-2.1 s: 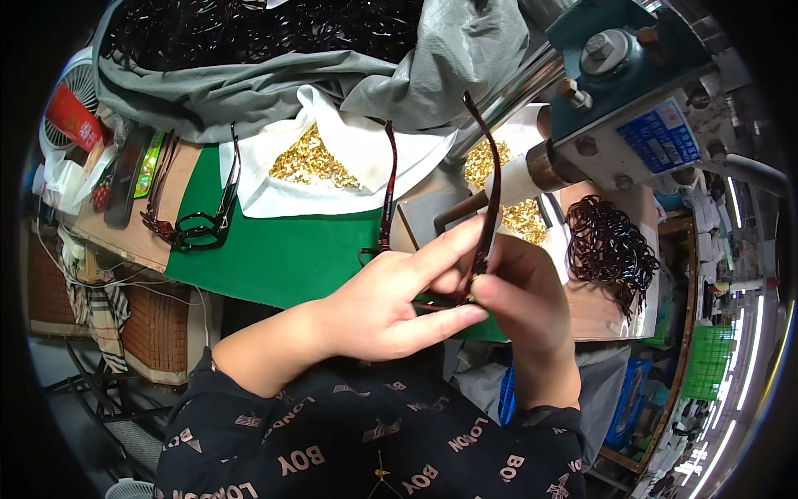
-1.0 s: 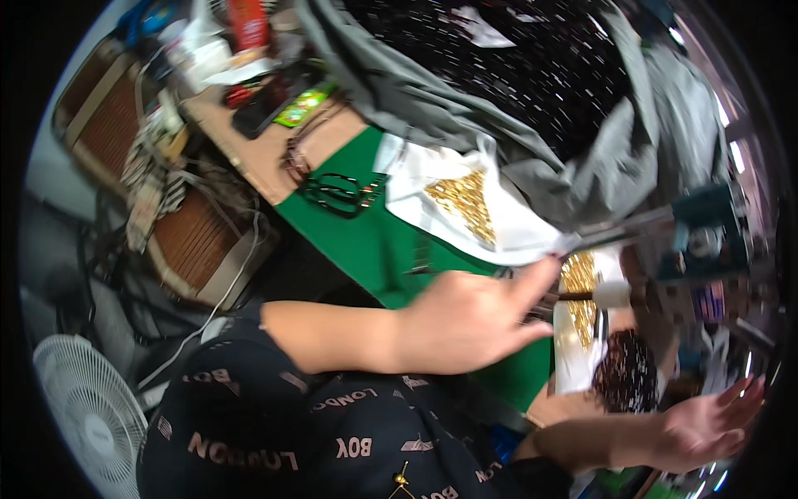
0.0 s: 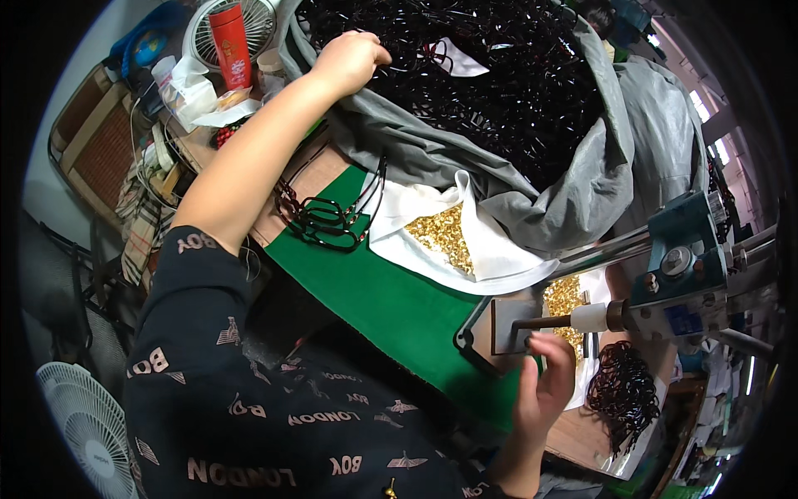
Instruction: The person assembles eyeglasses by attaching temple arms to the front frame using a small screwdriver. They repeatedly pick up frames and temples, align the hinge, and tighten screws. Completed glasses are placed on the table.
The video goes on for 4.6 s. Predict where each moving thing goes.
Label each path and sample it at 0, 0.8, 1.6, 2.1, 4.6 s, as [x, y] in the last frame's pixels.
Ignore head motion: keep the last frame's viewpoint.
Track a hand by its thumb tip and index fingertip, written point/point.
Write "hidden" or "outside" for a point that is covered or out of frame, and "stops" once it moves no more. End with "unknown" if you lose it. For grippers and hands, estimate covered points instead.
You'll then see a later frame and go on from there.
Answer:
dark red eyeglass frame: hidden [381, 112] [310, 253] [319, 268] [553, 315]
left hand: [373, 63]/[381, 58] [363, 58]/[387, 38] [283, 172]/[291, 166] [269, 201]/[285, 180] [556, 289]/[564, 278]
right hand: [528, 360]/[536, 345] [446, 262]/[454, 259] [440, 322]/[440, 316] [419, 324]/[421, 313] unknown

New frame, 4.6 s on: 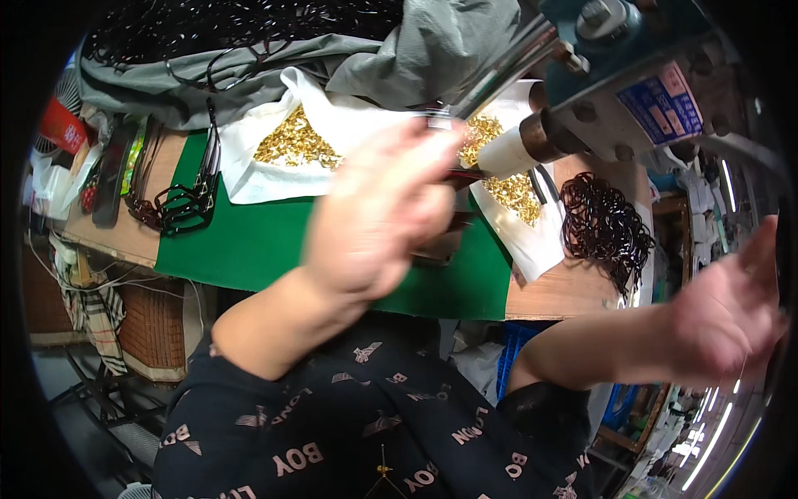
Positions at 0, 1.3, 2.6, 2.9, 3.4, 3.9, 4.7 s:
dark red eyeglass frame: [451, 177] [307, 240] [372, 252] [365, 251] [375, 250] [383, 246] [483, 171]
left hand: [433, 139]/[449, 122] [369, 296]/[363, 211] [415, 298]/[419, 205] [408, 297]/[408, 202] [405, 299]/[417, 207] [415, 311]/[432, 215] [534, 195]/[525, 129]

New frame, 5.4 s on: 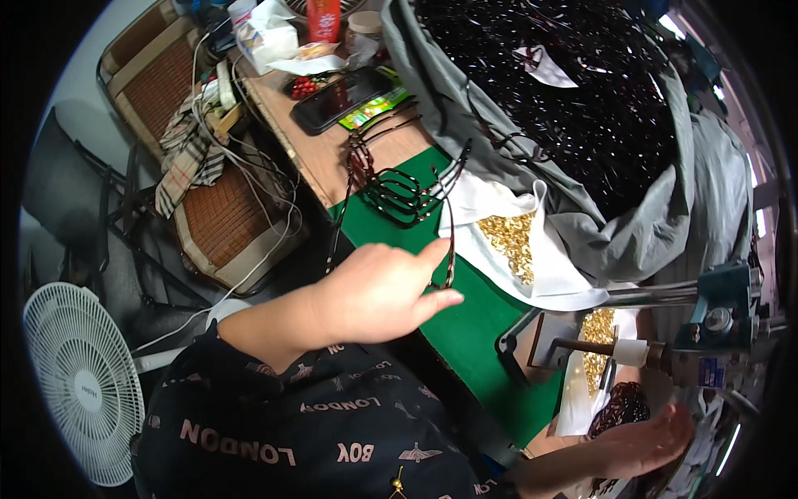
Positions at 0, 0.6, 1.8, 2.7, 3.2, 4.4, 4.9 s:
dark red eyeglass frame: [393, 249] [403, 211] hidden hidden hidden hidden hidden
dark red eyeglass frame: [511, 141] [520, 132] [509, 219] [549, 283] [551, 293] [626, 325] [615, 325]
small gold metal ornament: hidden hidden hidden [560, 328] [549, 331] [639, 362] hidden
left hand: [455, 299]/[444, 240] [494, 119]/[500, 117] [495, 300]/[517, 236] [546, 330]/[581, 286] [535, 344]/[574, 306] [634, 372]/[647, 331] [624, 367]/[642, 326]
right hand: [670, 445]/[693, 422] [531, 342]/[540, 325] [514, 256]/[521, 254] [558, 334]/[565, 330] [543, 336]/[556, 334] [630, 383]/[636, 374] unknown

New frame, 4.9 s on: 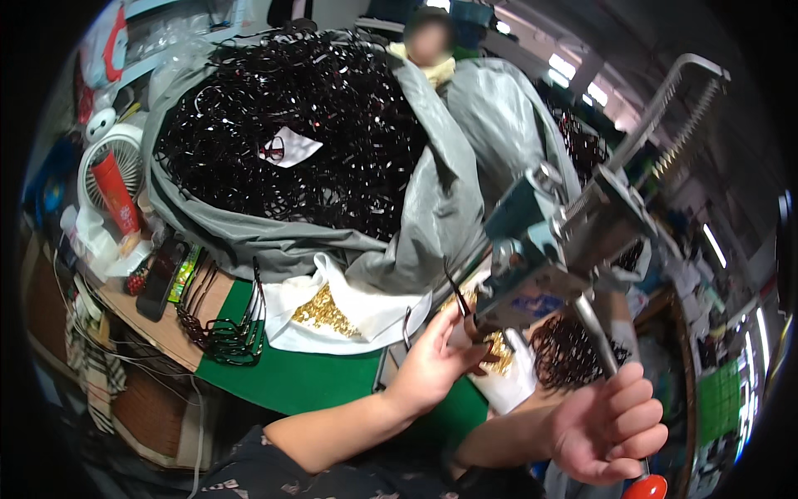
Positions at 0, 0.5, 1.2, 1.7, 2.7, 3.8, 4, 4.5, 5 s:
dark red eyeglass frame: [443, 318] [437, 317] [438, 316] [328, 369] [340, 371] [371, 366] [372, 360] [359, 353] [356, 356]
press lever with red knob: [605, 356] [603, 339] [622, 326] [638, 260] [675, 267] stops
small gold metal ornament: hidden hidden hidden hidden hidden hidden hidden [411, 376] [419, 361]
left hand: [479, 342]/[474, 297] [482, 343]/[476, 298] [476, 339]/[471, 300] [274, 324]/[299, 305] [393, 407]/[379, 357] [406, 418]/[409, 364] [409, 410]/[414, 356] [402, 394]/[394, 340] [403, 392]/[392, 335]
right hand: [623, 466]/[621, 438] [646, 471]/[618, 438] [691, 428]/[660, 412] [676, 433]/[651, 410] [467, 331]/[469, 327] [489, 334]/[489, 324] [485, 351]/[484, 343] [414, 377]/[424, 369] [422, 374]/[428, 353]

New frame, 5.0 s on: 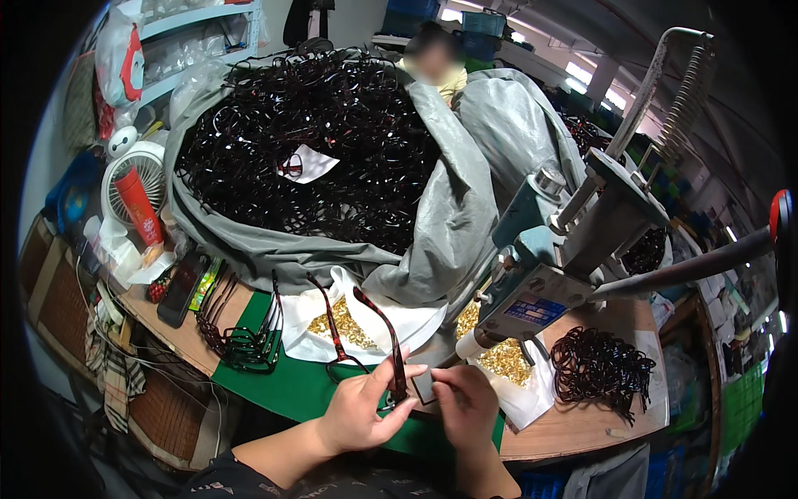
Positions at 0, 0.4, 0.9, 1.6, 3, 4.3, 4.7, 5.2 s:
dark red eyeglass frame: [368, 368] [377, 373] [381, 365] [411, 381] [454, 350] hidden hidden hidden
stack of dark eyeglass frames: [241, 338] [241, 338] [241, 338] [241, 338] [241, 338] [239, 337] [282, 429] [683, 392]
press lever with red knob: [692, 268] [692, 268] [692, 268] [692, 268] [668, 279] [683, 271] stops
small gold metal ornament: [431, 375] [420, 400] [426, 400] [435, 400] hidden hidden hidden hidden
left hand: [413, 405]/[404, 349] [414, 413]/[416, 354] [416, 415]/[425, 352] [428, 419]/[441, 348] [492, 363]/[481, 318] [254, 356]/[250, 313] [273, 447]/[274, 395] [278, 339]/[277, 319]
right hand: [434, 388]/[441, 367] [421, 405]/[427, 396] [416, 402]/[423, 392] [433, 405]/[430, 399] unknown

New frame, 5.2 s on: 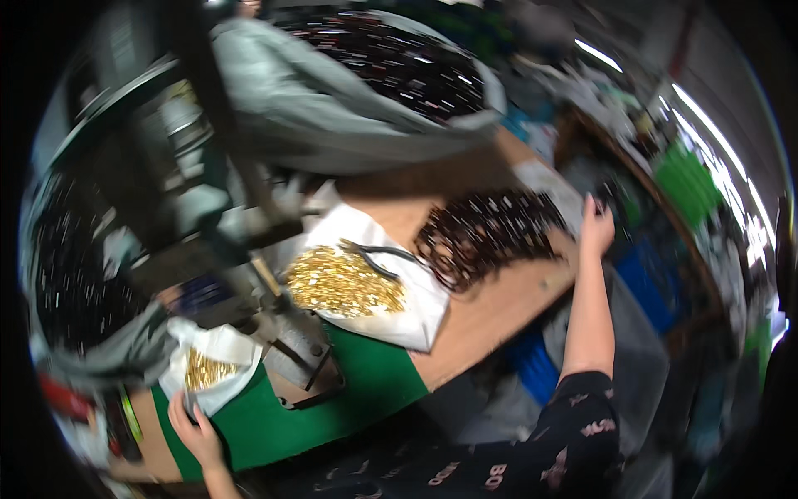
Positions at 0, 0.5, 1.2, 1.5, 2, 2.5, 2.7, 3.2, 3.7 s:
dark red eyeglass frame: hidden hidden [114, 301] [111, 415] [149, 462] [186, 395] [187, 388] [203, 386] [208, 384]
small gold metal ornament: hidden hidden hidden hidden [231, 351] [231, 340] [234, 356] [240, 387] hidden
left hand: [192, 409]/[179, 394] [159, 324]/[149, 308] [106, 294]/[112, 288] [76, 403]/[60, 375] [135, 484]/[113, 450] [219, 394]/[191, 369] [223, 389]/[194, 365] [245, 397]/[218, 374] [258, 413]/[231, 376]
right hand: [589, 196]/[598, 206] [573, 204]/[578, 206] [371, 364]/[360, 354] [239, 375]/[229, 369] [230, 351]/[231, 345] [233, 338]/[231, 332] [232, 346]/[230, 343] [254, 386]/[238, 374] [251, 411]/[244, 402]

